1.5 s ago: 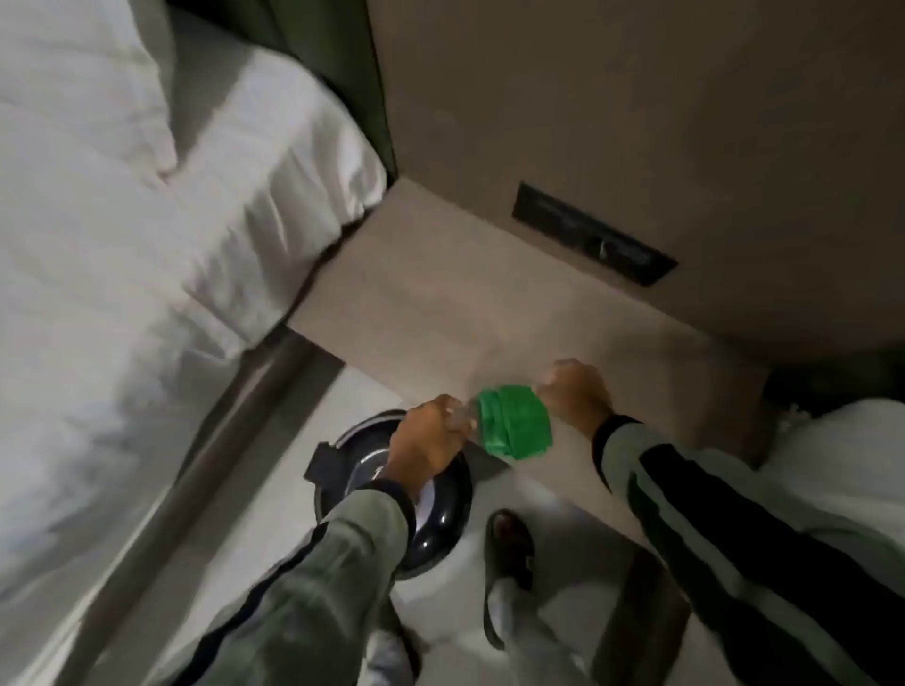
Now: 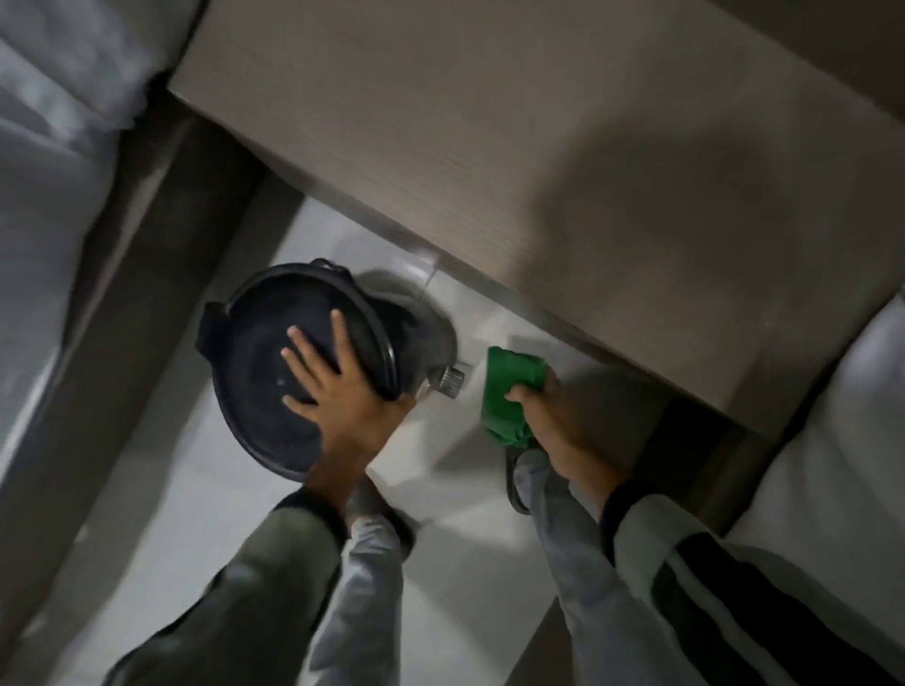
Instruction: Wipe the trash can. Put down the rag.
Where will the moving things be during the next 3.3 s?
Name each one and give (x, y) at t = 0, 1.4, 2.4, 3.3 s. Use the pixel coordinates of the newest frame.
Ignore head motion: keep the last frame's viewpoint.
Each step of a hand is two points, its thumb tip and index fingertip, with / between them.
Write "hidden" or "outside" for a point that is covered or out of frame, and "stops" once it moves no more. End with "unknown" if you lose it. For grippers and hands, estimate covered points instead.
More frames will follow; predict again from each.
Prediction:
green rag: (511, 395) (338, 308) (371, 309) (583, 245)
black pedal trash can: (322, 366) (273, 317) (290, 295) (356, 358)
left hand: (421, 392)/(336, 317) (288, 352)/(206, 268) (306, 313)/(236, 227) (484, 276)/(510, 279)
right hand: (508, 395)/(516, 374) (327, 335)/(339, 288) (364, 312)/(392, 302) (576, 291)/(599, 242)

